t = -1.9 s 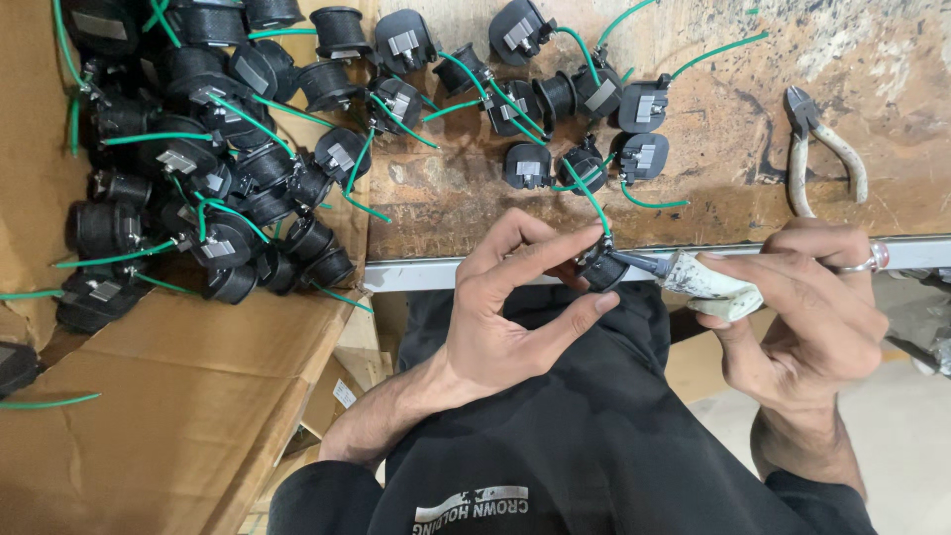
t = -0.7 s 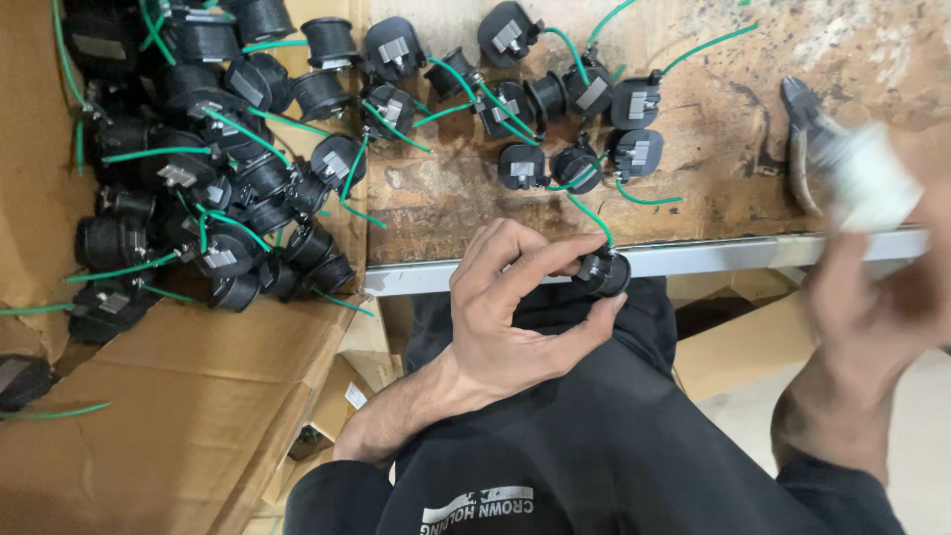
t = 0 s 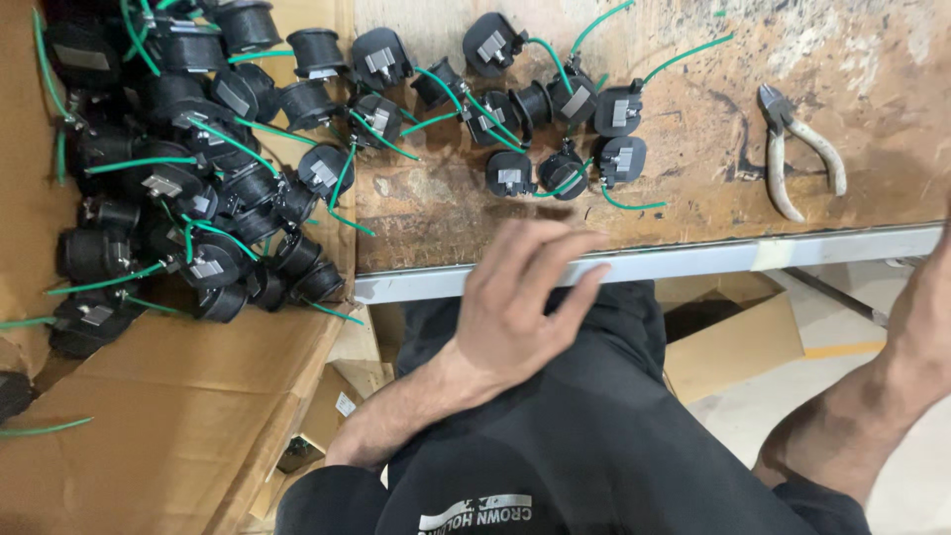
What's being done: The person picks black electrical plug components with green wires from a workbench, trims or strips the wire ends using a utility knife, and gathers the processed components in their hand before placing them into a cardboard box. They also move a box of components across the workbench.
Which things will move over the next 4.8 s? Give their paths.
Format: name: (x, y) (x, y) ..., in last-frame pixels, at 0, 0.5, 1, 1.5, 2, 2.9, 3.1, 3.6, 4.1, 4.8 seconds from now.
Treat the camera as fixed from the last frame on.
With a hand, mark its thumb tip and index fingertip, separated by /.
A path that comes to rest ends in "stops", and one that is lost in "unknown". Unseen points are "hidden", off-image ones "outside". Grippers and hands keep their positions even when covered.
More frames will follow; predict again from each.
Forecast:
black plug with green wire: (621, 158) (627, 160) (677, 212) (713, 228) (706, 258) hidden hidden hidden hidden hidden
black plug with green wire: (508, 174) (512, 172) (574, 221) (591, 245) (595, 265) (714, 250) (725, 266) (662, 300) (735, 253) hidden
black plug with green wire: (562, 175) (562, 175) (562, 175) (562, 175) (562, 175) (582, 198) (601, 261) (625, 280) (667, 223) (737, 303)
black plug with green wire: (617, 110) (617, 110) (617, 110) (617, 110) (617, 110) (617, 110) (617, 110) (617, 110) (617, 110) (651, 209)
left hand: (603, 269)/(597, 234) (557, 228)/(553, 180) (567, 247)/(568, 230) (548, 252)/(531, 243) (531, 243)/(515, 239) (572, 232)/(596, 184) (611, 275)/(587, 246) (649, 294)/(615, 257) (615, 204)/(636, 126) (636, 240)/(647, 184)
right hand: (909, 195)/(909, 195) (635, 194)/(633, 156) (720, 215)/(686, 181) (666, 247)/(714, 187) (619, 314)/(651, 245) (774, 256)/(696, 227) (758, 290)/(717, 257) (673, 272)/(611, 251) (643, 248)/(709, 217) (755, 264)/(750, 253)

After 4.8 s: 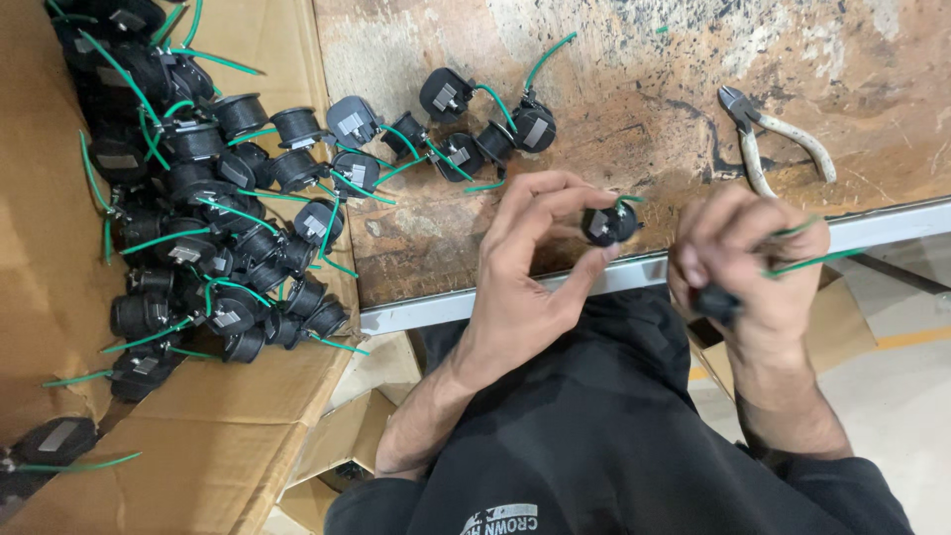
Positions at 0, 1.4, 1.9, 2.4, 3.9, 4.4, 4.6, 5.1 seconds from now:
black plug with green wire: (608, 223) (676, 336) (728, 262) (730, 316) (700, 311) (682, 273) (671, 265) (667, 256)
black plug with green wire: (532, 128) (630, 276) (673, 217) (708, 270) hidden hidden hidden hidden
black plug with green wire: (495, 143) (495, 143) (495, 143) (496, 173) (658, 244) (664, 218) (651, 215) (651, 204)
black plug with green wire: (458, 155) (458, 155) (458, 155) (458, 155) (475, 182) (537, 227) (556, 240) (555, 244)
left hand: (604, 252)/(600, 200) (645, 297)/(599, 291) (488, 216)/(475, 190) (467, 211)/(452, 202) (503, 218)/(486, 185) (515, 244)/(514, 183) (543, 263)/(535, 213) (528, 248)/(533, 220)
right hand: (713, 266)/(714, 254) (683, 272)/(640, 264) (650, 239)/(718, 207) (788, 300)/(739, 246) (691, 255)/(652, 217) (705, 216)/(643, 200) (694, 207)/(632, 193) (706, 187)/(627, 184)

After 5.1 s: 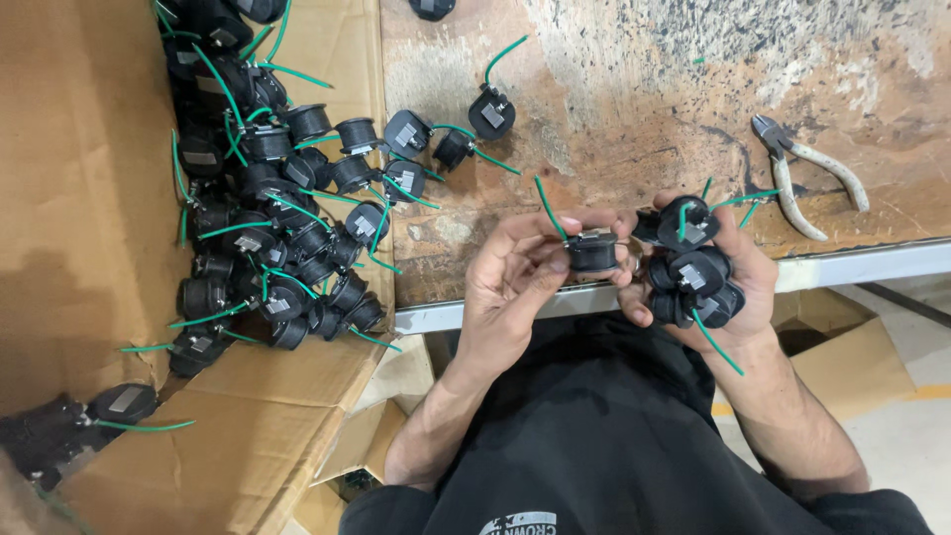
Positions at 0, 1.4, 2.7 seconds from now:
white adhesive tube with dark nozzle: hidden (798, 108) (657, 294)
black plug with green wire: (591, 253) (560, 247) (568, 263)
left hand: (563, 257)/(570, 230) (566, 277)/(548, 222) (582, 291)/(563, 234)
right hand: (739, 210)/(660, 203) (763, 161)/(798, 92) (668, 306)/(674, 266)

